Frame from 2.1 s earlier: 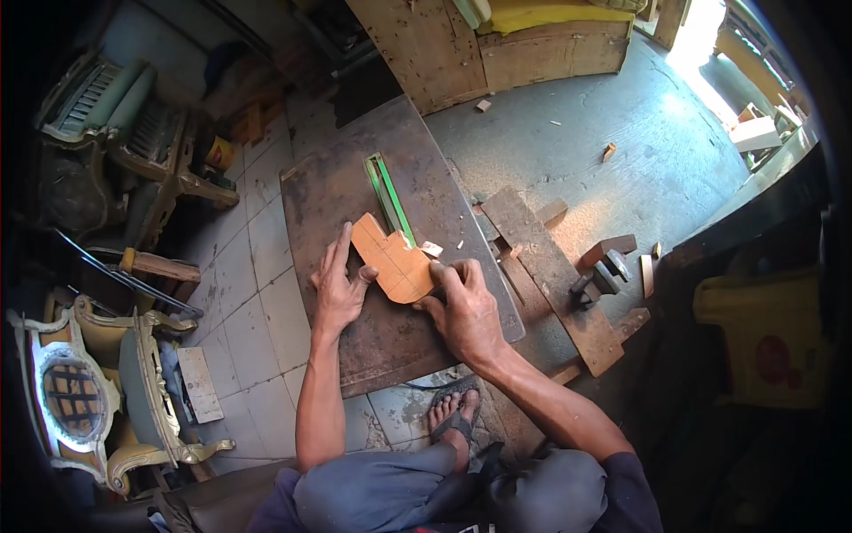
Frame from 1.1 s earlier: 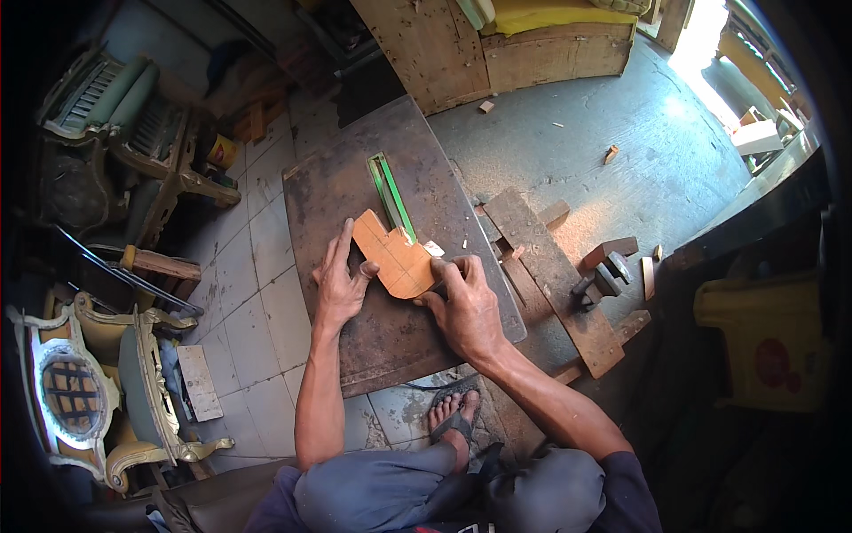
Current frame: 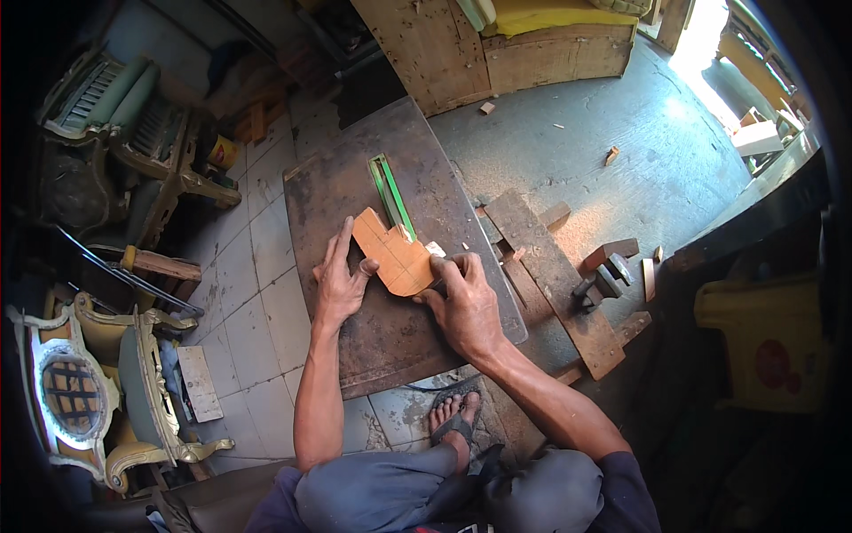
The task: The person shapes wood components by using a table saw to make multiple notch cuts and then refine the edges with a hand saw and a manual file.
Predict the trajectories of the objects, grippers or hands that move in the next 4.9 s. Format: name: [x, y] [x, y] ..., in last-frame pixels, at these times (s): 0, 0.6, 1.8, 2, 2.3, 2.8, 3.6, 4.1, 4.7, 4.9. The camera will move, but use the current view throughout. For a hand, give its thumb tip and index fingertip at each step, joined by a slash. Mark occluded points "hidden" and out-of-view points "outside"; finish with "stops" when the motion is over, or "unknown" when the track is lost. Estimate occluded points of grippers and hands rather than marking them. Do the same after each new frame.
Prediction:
notched orange wooden workpiece: [394, 255] [395, 253] [409, 280] [408, 278] [407, 273] [404, 268] [402, 262] [401, 256] [400, 251] [399, 250]
right hand: [421, 298]/[436, 260] [421, 296]/[437, 257] [436, 328]/[453, 289] [440, 321]/[453, 284] [439, 317]/[452, 280] [437, 312]/[450, 273] [432, 304]/[447, 264] [431, 297]/[445, 259] [429, 292]/[445, 253] [428, 290]/[443, 252]

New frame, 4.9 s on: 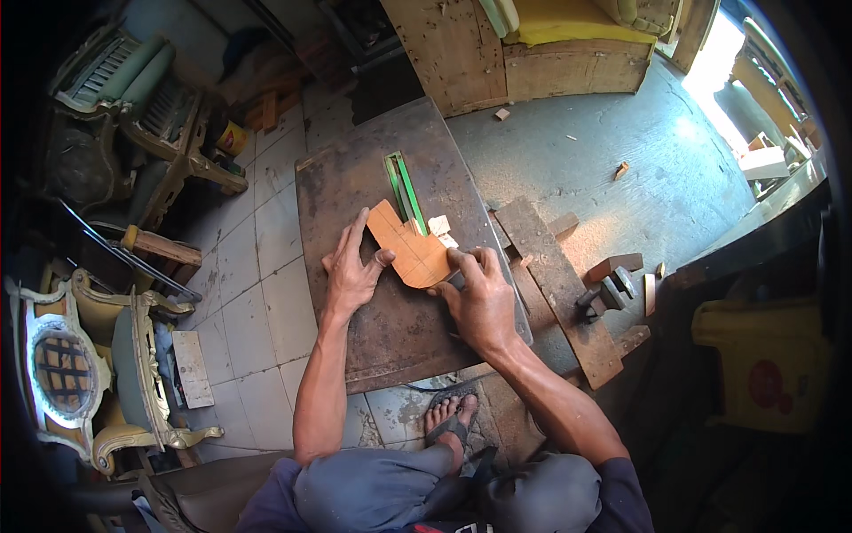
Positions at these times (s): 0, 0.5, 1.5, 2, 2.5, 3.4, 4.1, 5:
notched orange wooden workpiece: [410, 248] [409, 245] [412, 251] [422, 279] [425, 289] [441, 373] [443, 369] [454, 366]
left hand: [399, 255]/[362, 210] [398, 251]/[363, 207] [401, 259]/[363, 212] [412, 290]/[373, 239] [420, 298]/[381, 249] [419, 430]/[430, 415] [424, 431]/[429, 427] [427, 390]/[419, 360]
right hand: [437, 290]/[455, 253] [438, 284]/[454, 250] [440, 292]/[456, 255] [450, 327]/[468, 290] [461, 334]/[477, 297] [478, 387]/[463, 364] [503, 368]/[500, 345] [487, 381]/[470, 328]

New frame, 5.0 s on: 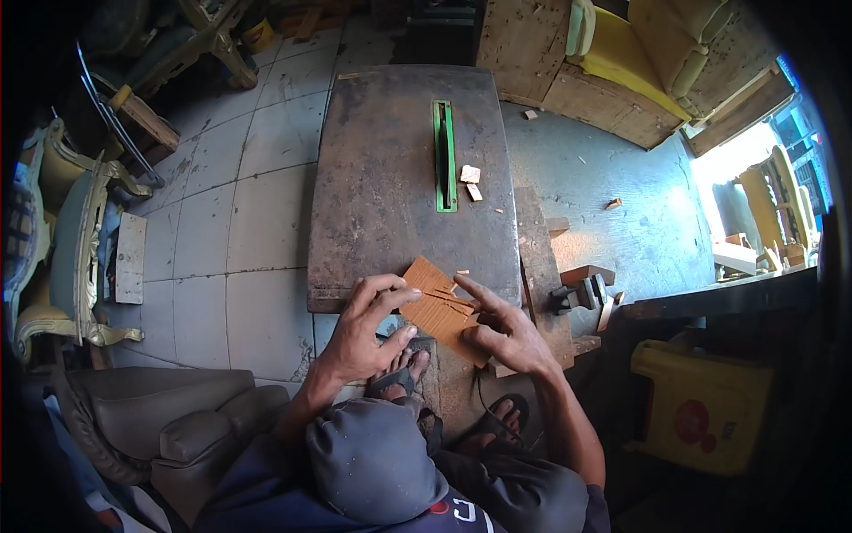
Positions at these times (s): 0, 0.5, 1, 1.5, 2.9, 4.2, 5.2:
notched orange wooden workpiece: [443, 309] [459, 260] [464, 232] [464, 219] [493, 289] [555, 328] [553, 352]
left hand: [408, 327]/[415, 292] [428, 296]/[421, 263] [437, 264]/[424, 226] [439, 249]/[423, 211] [450, 312]/[446, 273] [531, 311]/[540, 257] [522, 396]/[533, 343]
right hand: [472, 332]/[463, 279] [493, 274]/[513, 232] [500, 242]/[519, 205] [500, 230]/[518, 198] [527, 322]/[552, 303] [557, 363]/[604, 337] [602, 346]/[598, 321]

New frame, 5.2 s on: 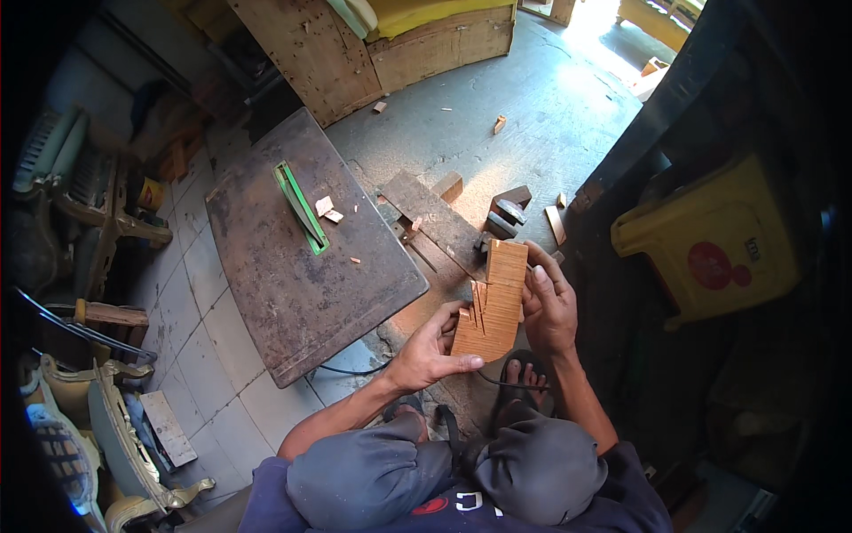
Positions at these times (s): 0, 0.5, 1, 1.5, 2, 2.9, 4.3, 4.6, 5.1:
notched orange wooden workpiece: [493, 304] [488, 286] [500, 295] [490, 300] [376, 299] [343, 278] [334, 275] [336, 283] [397, 298]
left hand: [482, 362]/[475, 305] [453, 345]/[464, 307] [459, 351]/[461, 303] [472, 356]/[463, 297] [325, 300]/[318, 276] [314, 260]/[304, 253] [312, 295]/[291, 275] [311, 303]/[285, 279] [364, 322]/[344, 284]
right hand: [537, 268]/[525, 245] [519, 271]/[521, 244] [545, 285]/[537, 238] [536, 284]/[530, 242] [424, 311]/[429, 290] [371, 325]/[383, 284] [385, 295]/[380, 253] [393, 314]/[392, 275] [457, 314]/[455, 278]

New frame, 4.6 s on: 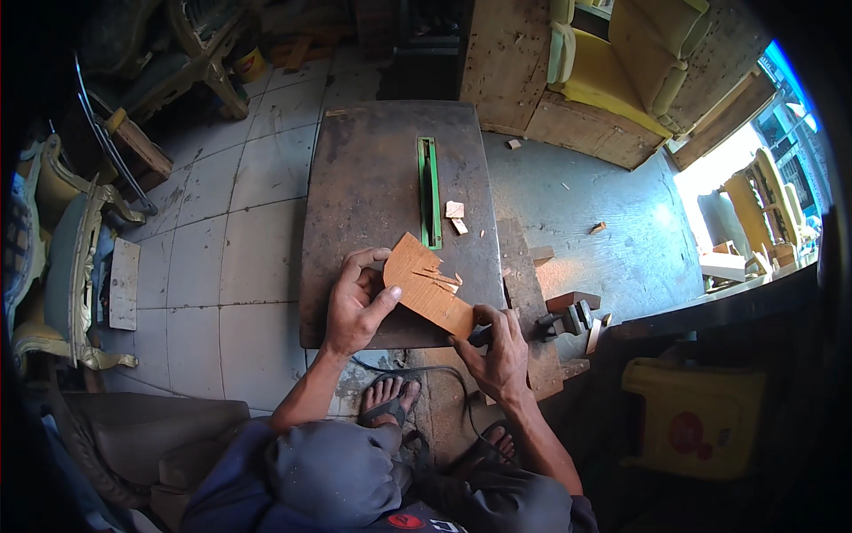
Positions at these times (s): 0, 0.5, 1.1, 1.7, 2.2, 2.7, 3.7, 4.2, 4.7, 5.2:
notched orange wooden workpiece: [427, 286] [477, 334] [471, 356] [343, 329] [354, 331] [336, 279] hidden hidden hidden hidden
left hand: [395, 290]/[383, 251] [447, 341]/[441, 295] [428, 351]/[427, 302] [279, 332]/[280, 278] [302, 324]/[298, 277] [276, 234]/[302, 209] unknown
right hand: [456, 341]/[478, 310] [506, 371]/[529, 344] [501, 393]/[525, 363] [360, 332]/[368, 309] [353, 340]/[347, 313] [456, 404]/[457, 391] unknown

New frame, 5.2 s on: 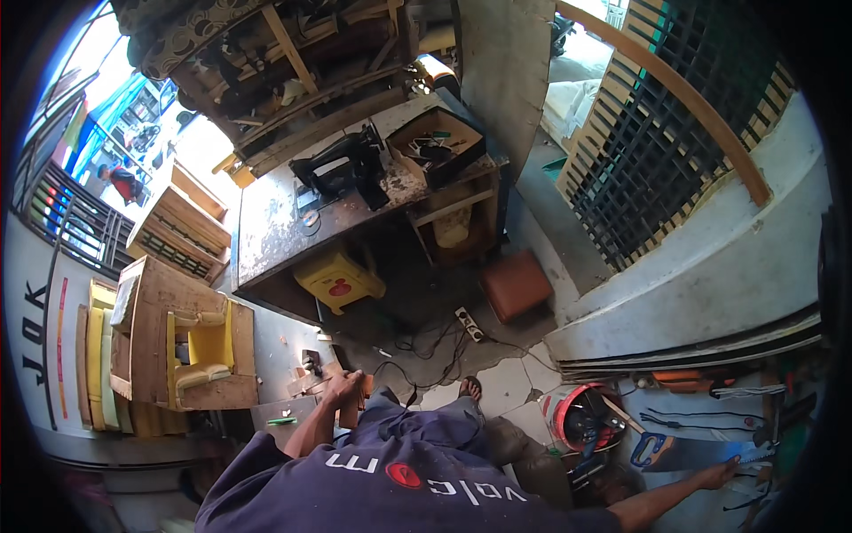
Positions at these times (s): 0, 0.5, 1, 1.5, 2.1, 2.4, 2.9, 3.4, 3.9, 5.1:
notched orange wooden workpiece: [351, 402] [345, 422] [297, 423] [331, 396] [346, 373] [357, 357] [308, 348] [308, 353] [319, 375] [311, 362]
hand saw with blue and orange handle: [690, 453] [584, 423] [289, 349] [367, 326] hidden hidden hidden hidden hidden hidden
metal vise on wooden plank base: [310, 369] [310, 369] [310, 369] [310, 369] [310, 369] [324, 356] stops
left hand: [352, 374]/[343, 380] [330, 389]/[342, 396] [274, 407]/[284, 408] [310, 392]/[317, 389] [326, 370]/[332, 366] [334, 356]/[344, 352] [300, 356]/[299, 355] [308, 362]/[299, 362] [320, 385]/[311, 386] [313, 373]/[303, 372]
right hand: [736, 446]/[734, 450] [637, 410]/[635, 413] [322, 323]/[333, 322] [375, 310]/[378, 306] [362, 310]/[362, 305] [317, 331]/[318, 331] [316, 341]/[309, 336] [312, 338]/[321, 343] [299, 343]/[311, 344] [295, 342]/[309, 349]

